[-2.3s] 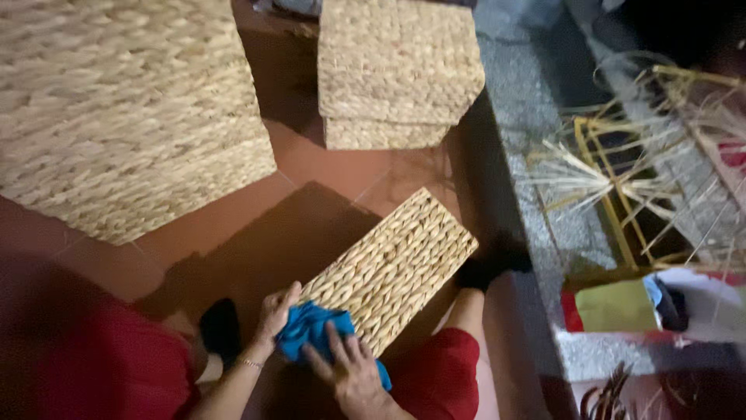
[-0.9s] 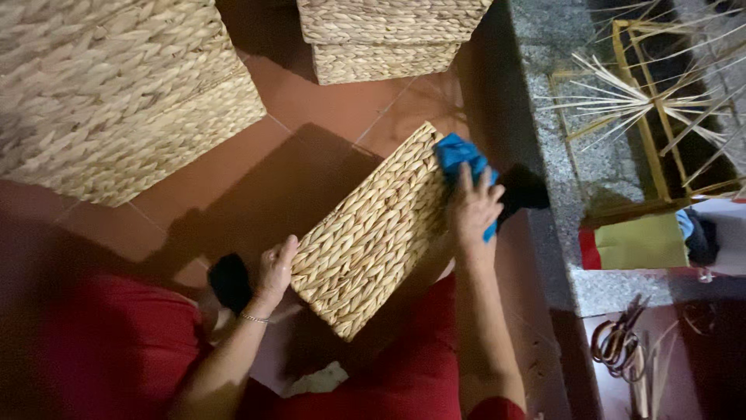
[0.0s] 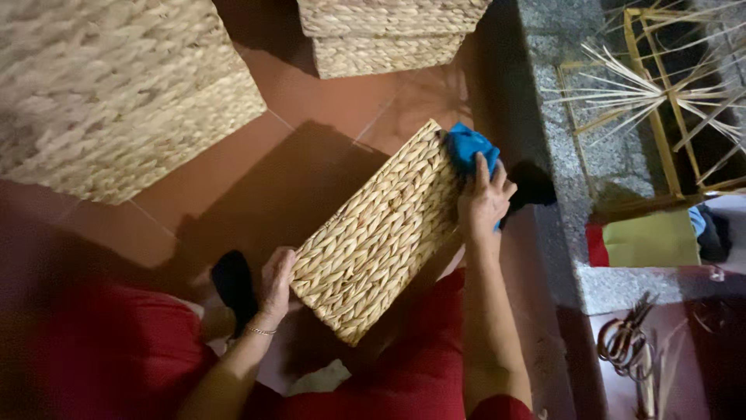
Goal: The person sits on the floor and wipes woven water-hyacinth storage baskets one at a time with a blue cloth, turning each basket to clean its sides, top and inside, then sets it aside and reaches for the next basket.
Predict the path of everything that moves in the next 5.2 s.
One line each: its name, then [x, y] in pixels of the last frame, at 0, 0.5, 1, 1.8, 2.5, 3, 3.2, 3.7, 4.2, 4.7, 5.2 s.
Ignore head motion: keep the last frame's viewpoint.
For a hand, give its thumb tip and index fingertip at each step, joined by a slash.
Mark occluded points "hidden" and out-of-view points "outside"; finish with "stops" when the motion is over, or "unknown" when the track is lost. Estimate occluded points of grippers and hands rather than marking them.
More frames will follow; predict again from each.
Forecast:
small woven basket: [375, 233] [391, 216] [353, 242] [314, 240] [337, 244] [338, 232] [332, 237] [339, 240] stops
blue wiping cloth: [474, 155] [344, 309] [404, 263] [445, 207] [460, 234] [410, 238] [461, 234] [294, 218] [417, 209] [363, 167] [391, 230]
left hand: [291, 252]/[299, 258] [288, 242]/[295, 255] [229, 208]/[253, 212] [185, 191]/[225, 204] [240, 189]/[236, 185] [245, 200]/[238, 184] [243, 205]/[237, 185] [233, 215]/[247, 198] [244, 210]/[242, 192] stops
right hand: [477, 186]/[477, 156] [362, 343]/[342, 314] [402, 301]/[417, 279] [444, 211]/[450, 201] [449, 249]/[465, 235] [414, 270]/[418, 249] [451, 248]/[466, 231] [313, 249]/[304, 223] [418, 236]/[422, 211] [370, 191]/[372, 165] [394, 266]/[400, 237]

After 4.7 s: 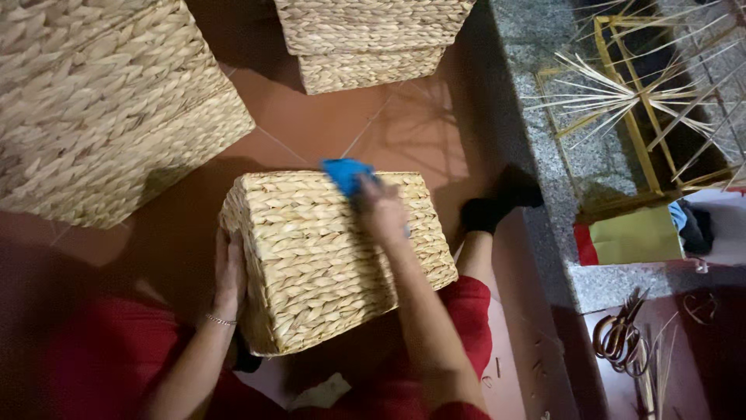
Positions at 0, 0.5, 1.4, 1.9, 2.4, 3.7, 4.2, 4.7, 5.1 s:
small woven basket: [332, 257] [333, 252] [338, 252] [342, 241] [340, 221] [361, 256] [368, 257] [358, 282] [358, 282]
blue wiping cloth: [352, 180] [383, 239] [338, 286] [443, 248] [446, 267] [363, 211] [401, 185] [461, 213] [438, 241]
left hand: [235, 234]/[233, 217] [236, 229]/[236, 213] [238, 228]/[240, 215] [224, 230]/[235, 213] [273, 224]/[287, 224] [317, 238]/[330, 251] [320, 244]/[337, 246] [336, 251]/[320, 223] [404, 254]/[391, 240]
right hand: [360, 203]/[361, 177] [387, 275]/[392, 246] [362, 326]/[359, 296] [443, 269]/[454, 248] [455, 274]/[461, 257] [383, 247]/[373, 208] [421, 206]/[417, 177] [524, 222]/[472, 197] [479, 248]/[443, 221]

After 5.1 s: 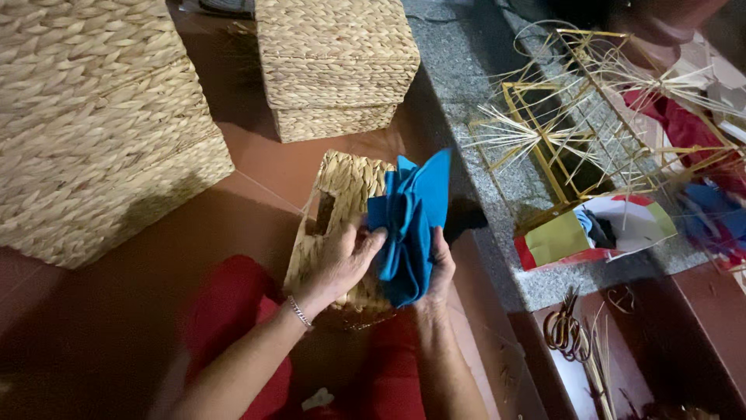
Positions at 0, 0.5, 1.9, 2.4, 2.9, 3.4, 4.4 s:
blue wiping cloth: [409, 228] [407, 230] [353, 237] [374, 237] [351, 218] [344, 237] [357, 255]
left hand: [385, 233]/[374, 227] [388, 205]/[379, 197] [339, 228]/[336, 213] [350, 223]/[351, 198] [355, 234]/[347, 201] [348, 244]/[337, 217] [317, 243]/[321, 250]
right hand: [439, 232]/[411, 219] [460, 234]/[423, 216] [353, 291]/[339, 258] [402, 256]/[397, 230] [349, 278]/[372, 232] [338, 295]/[360, 229] [388, 276]/[370, 241]

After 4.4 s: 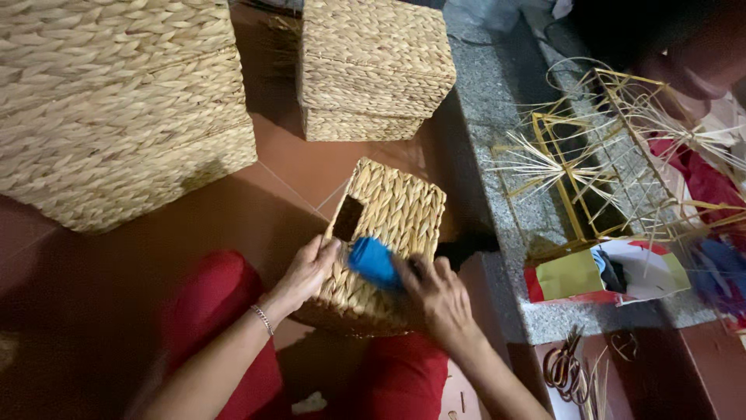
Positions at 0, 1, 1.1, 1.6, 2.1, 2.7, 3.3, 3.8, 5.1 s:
small woven basket: [379, 245] [383, 259] [381, 253] [380, 242] [374, 258] [394, 243] [396, 226] [389, 234] [406, 269]
blue wiping cloth: [378, 264] [403, 192] [408, 177] [347, 287] [412, 195] [398, 219] [343, 257] [378, 224] [516, 219]
left hand: [336, 245]/[337, 253] [336, 243]/[341, 253] [334, 240]/[337, 254] [333, 223]/[335, 238] [337, 237]/[341, 252] [356, 207]/[352, 224] [338, 195]/[343, 207] [330, 194]/[338, 205] [404, 222]/[392, 241]
right hand: [405, 289]/[394, 252] [421, 216]/[421, 186] [417, 206]/[429, 176] [386, 303]/[373, 270] [428, 223]/[431, 195] [415, 239]/[422, 215] [378, 273]/[377, 243] [411, 246]/[410, 220] [514, 229]/[521, 216]

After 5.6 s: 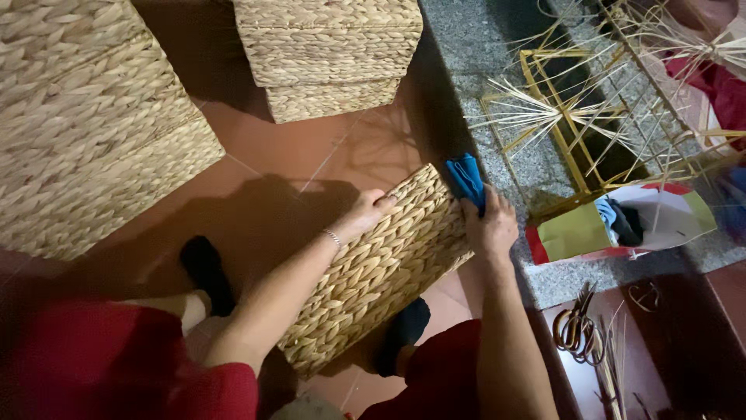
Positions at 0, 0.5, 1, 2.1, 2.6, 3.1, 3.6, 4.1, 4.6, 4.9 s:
small woven basket: [371, 271] [379, 240] [379, 240] [380, 240] [375, 242] [381, 234] [374, 242] [382, 236] stops
blue wiping cloth: [467, 183] [413, 206] [390, 210] [361, 213] [428, 181] [298, 299] [452, 189] [334, 251] [372, 214] [311, 283]
left hand: [394, 199]/[388, 209] [330, 239]/[317, 214] [299, 241]/[298, 244] [291, 242]/[293, 251] [291, 244]/[295, 250] [287, 242]/[293, 250] [288, 239]/[294, 248] [288, 241]/[292, 248] stops
right hand: [465, 201]/[481, 183] [426, 237]/[429, 211] [423, 227]/[420, 203] [394, 242]/[378, 211] [445, 209]/[445, 183] [351, 308]/[321, 279] [444, 232]/[464, 194] [377, 265]/[360, 239] [403, 244]/[390, 216] [355, 294]/[339, 255]

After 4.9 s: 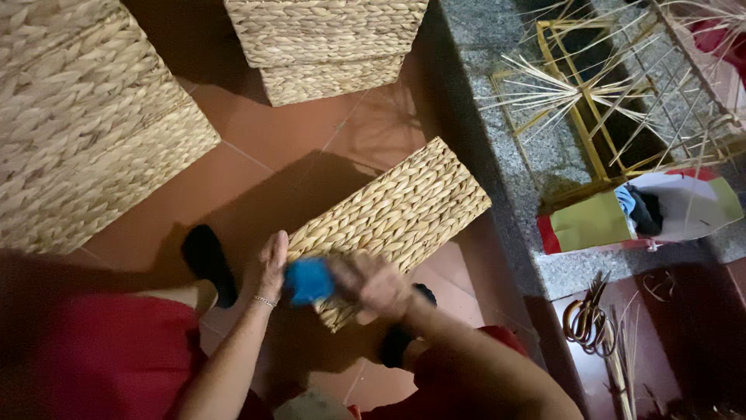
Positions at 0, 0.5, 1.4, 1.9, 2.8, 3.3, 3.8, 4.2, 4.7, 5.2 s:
blue wiping cloth: [311, 281] [409, 190] [383, 200] [386, 216] [323, 283] [472, 188] [324, 272] [433, 178] [363, 211] [383, 197]
left hand: [281, 236]/[286, 243] [285, 238]/[287, 250] [283, 237]/[289, 243] [281, 237]/[289, 244] [282, 235]/[289, 240] [282, 233]/[287, 239] [284, 236]/[290, 241] [275, 237]/[286, 243] [265, 240]/[275, 240] [270, 247]/[273, 246]
right hand: [357, 291]/[340, 251] [426, 225]/[430, 195] [405, 234]/[404, 203] [419, 244]/[411, 213] [375, 299]/[356, 271] [460, 219]/[480, 194] [382, 284]/[353, 252] [435, 216]/[446, 185] [405, 238]/[386, 207] [407, 237]/[405, 200]

